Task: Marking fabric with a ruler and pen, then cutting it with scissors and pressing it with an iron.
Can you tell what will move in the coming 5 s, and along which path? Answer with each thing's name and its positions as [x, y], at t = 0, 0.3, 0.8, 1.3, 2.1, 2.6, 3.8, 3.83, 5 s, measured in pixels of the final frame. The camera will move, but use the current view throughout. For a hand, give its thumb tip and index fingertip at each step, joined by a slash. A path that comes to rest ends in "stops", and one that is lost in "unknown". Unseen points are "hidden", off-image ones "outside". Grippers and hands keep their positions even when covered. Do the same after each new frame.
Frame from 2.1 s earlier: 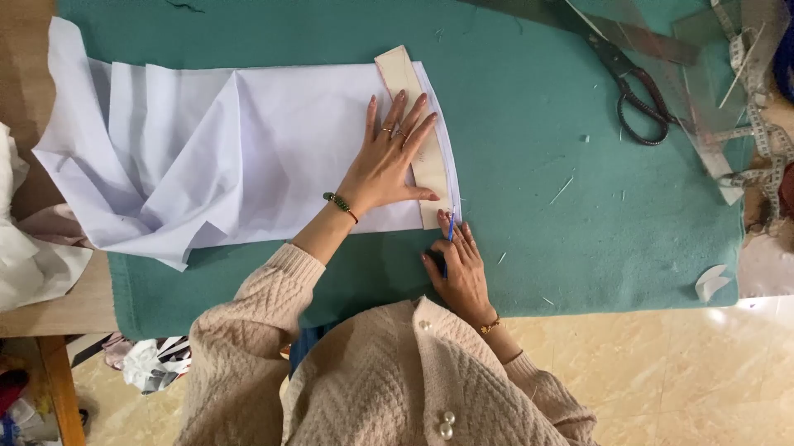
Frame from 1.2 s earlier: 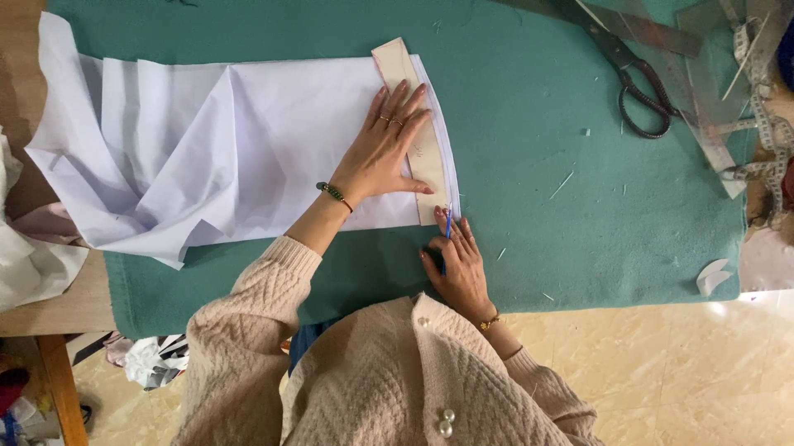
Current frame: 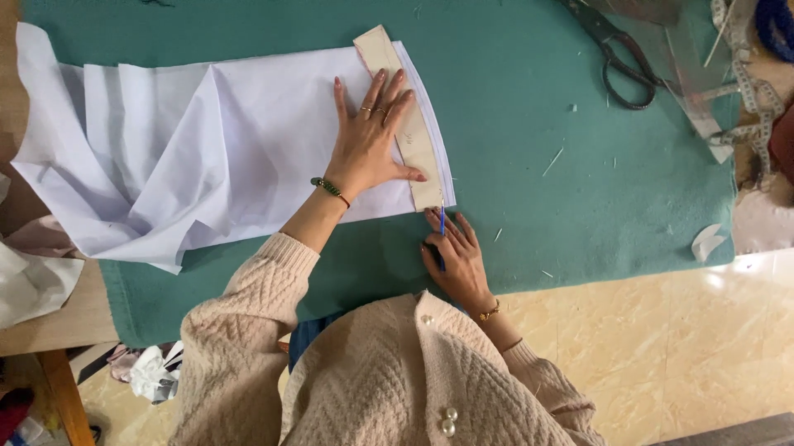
blue pen: [442, 230] [440, 231] [471, 160] [404, 55] [402, 54] [401, 57] [413, 197] [413, 197] [406, 62]
left hand: [424, 181]/[410, 92] [426, 188]/[408, 90] [415, 179]/[411, 88] [424, 189]/[406, 95] [481, 185]/[432, 177] [480, 187]/[433, 178] [481, 187]/[440, 180] [481, 188]/[439, 179] [470, 170]/[426, 158]
right hand: [423, 243]/[428, 245] [421, 243]/[425, 244] [452, 171]/[451, 168] [400, 88]/[407, 76] [394, 108]/[404, 78] [393, 110]/[396, 78] [406, 205]/[411, 198] [406, 203]/[410, 196] [404, 79]/[402, 88]

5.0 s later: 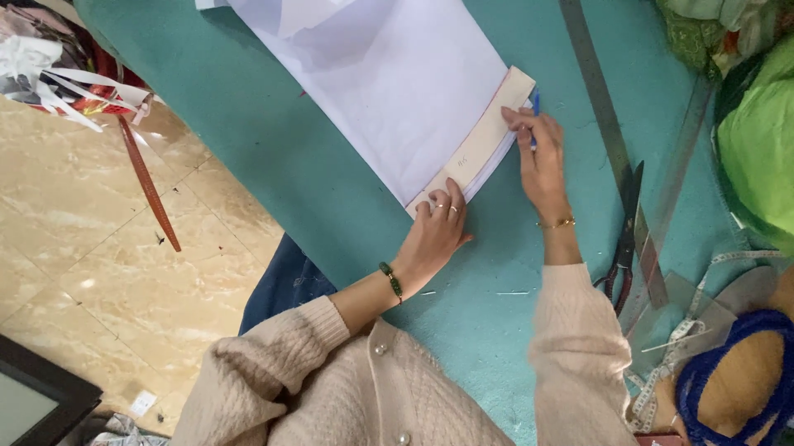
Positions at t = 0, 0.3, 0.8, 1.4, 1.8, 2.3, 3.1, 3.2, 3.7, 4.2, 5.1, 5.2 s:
curved beige cardboard template: [479, 146] [477, 146] [472, 148] [477, 147] [473, 146] [466, 147] [472, 144] [473, 144] [476, 145] [474, 147] [509, 147] [517, 106]
blue pen: [535, 119] [545, 101] [542, 102] [461, 162] [469, 151] [505, 104] [516, 90] [519, 83] [530, 62] [518, 148] [499, 273] [498, 276]
left hand: [468, 236]/[456, 192] [480, 204]/[470, 166] [495, 198]/[483, 146] [488, 198]/[466, 192] [490, 195]/[467, 181] [488, 191]/[485, 147] [481, 173]/[492, 149] [487, 171]/[499, 134] [502, 173]/[502, 134] [499, 176]/[500, 132] [468, 171]/[465, 159] [475, 147]/[469, 130]
right hand: [520, 126]/[510, 130] [536, 106]/[519, 114] [533, 110]/[516, 100] [450, 154]/[458, 156] [460, 143]/[466, 145] [496, 87]/[504, 97] [510, 77]/[519, 84] [513, 71]/[524, 79] [529, 45]/[535, 53] [575, 47]/[559, 62] [481, 271]/[507, 264] [473, 280]/[498, 273]

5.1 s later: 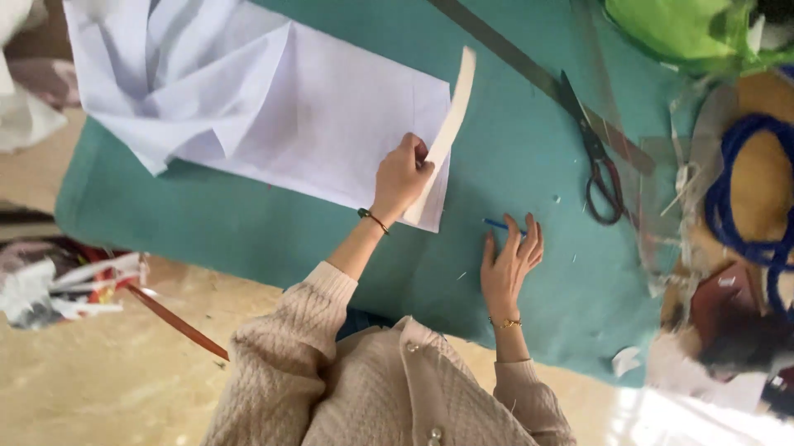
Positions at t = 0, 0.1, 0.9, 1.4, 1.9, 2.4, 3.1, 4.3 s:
curved beige cardboard template: [448, 136] [435, 105] outside stops
large black tailor's scissors: [593, 144] [593, 144] [593, 144] [593, 151] [566, 249] [435, 313] [425, 273] [426, 268]
left hand: [431, 165]/[423, 157] [425, 144]/[412, 133] [388, 83]/[380, 46] [409, 260]/[423, 229] [410, 257]/[425, 227] [413, 245]/[423, 229] [415, 222]/[430, 221] [411, 216]/[429, 219]
right hand: [490, 235]/[506, 217] [488, 245]/[504, 229] [553, 241]/[575, 232] [599, 213]/[618, 195] [530, 309]/[521, 278] [426, 392]/[396, 372] [419, 303]/[405, 297] [420, 299]/[402, 316]

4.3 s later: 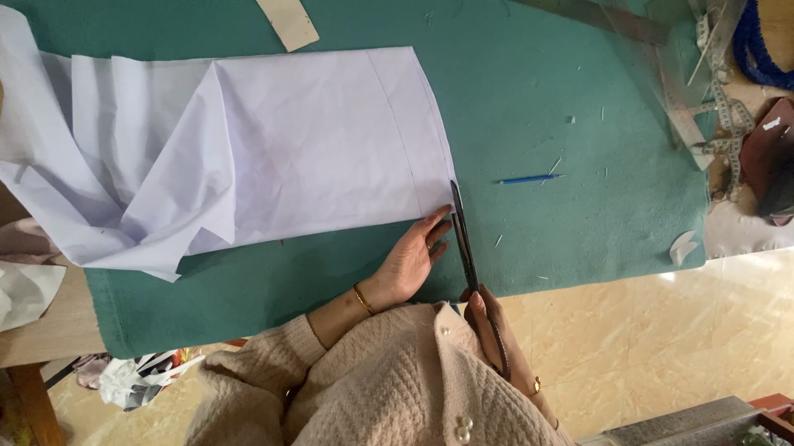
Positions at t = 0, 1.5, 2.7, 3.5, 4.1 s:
large black tailor's scissors: [471, 275] [466, 251] [462, 229] [460, 210] [459, 205]
left hand: [433, 217]/[449, 206] [420, 211]/[447, 207] [407, 205]/[445, 206] [395, 205]/[439, 205] [386, 205]/[432, 204]
right hand: [473, 294]/[460, 311] [476, 268]/[456, 280] [474, 247]/[455, 266] [470, 229]/[456, 247] [472, 224]/[456, 243]

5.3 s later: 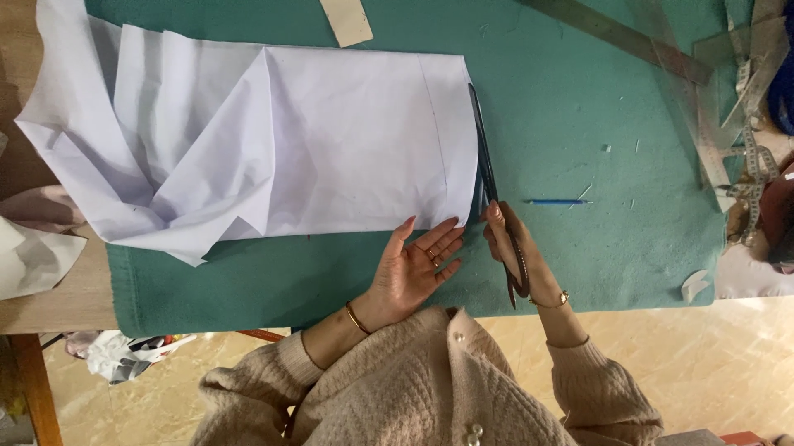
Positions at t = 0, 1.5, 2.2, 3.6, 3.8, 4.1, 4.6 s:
large black tailor's scissors: [490, 186] [487, 161] [485, 151] [455, 298] [454, 295] [452, 290] [451, 288]
left hand: [409, 217]/[453, 218] [405, 219]/[452, 220] [406, 219]/[451, 219] [427, 238]/[444, 225] stops
right hand: [495, 201]/[480, 227] [493, 176]/[480, 206] [489, 167]/[479, 196] [462, 321]/[436, 315] [458, 318]/[434, 312] [456, 313]/[436, 318] [452, 307]/[437, 313]

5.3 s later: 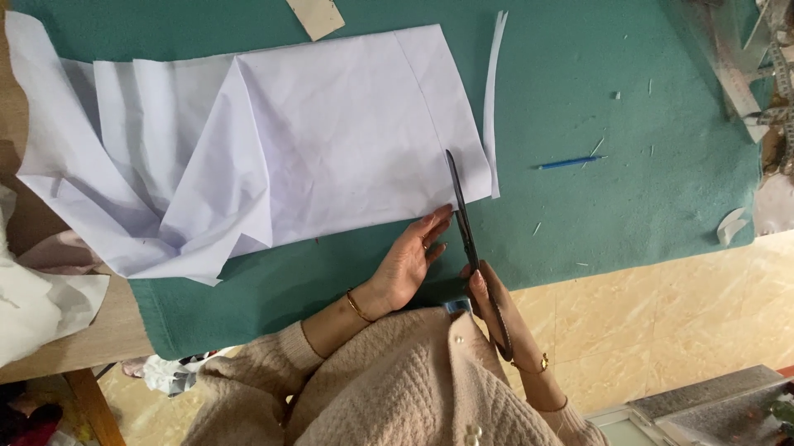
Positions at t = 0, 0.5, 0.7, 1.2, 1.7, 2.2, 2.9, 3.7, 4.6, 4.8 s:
large black tailor's scissors: [470, 249] [471, 244] [471, 233] [468, 215] [465, 199] [461, 190] [454, 170] [452, 168] [442, 144] [441, 143]
left hand: [430, 215]/[450, 203] [428, 213]/[451, 202] [426, 214]/[451, 204] [424, 213]/[450, 203] [426, 213]/[450, 202] [423, 212]/[448, 204] [421, 214]/[445, 208] [412, 73]/[395, 30] [397, 69]/[390, 28] [398, 68]/[389, 26]
right hand: [476, 271]/[459, 280] [475, 263]/[462, 282] [479, 254]/[465, 265] [480, 235]/[460, 254] [474, 220]/[456, 238] [472, 210]/[458, 239] [465, 185]/[459, 220] [456, 190]/[469, 217] [446, 165]/[462, 194] [444, 165]/[457, 194]

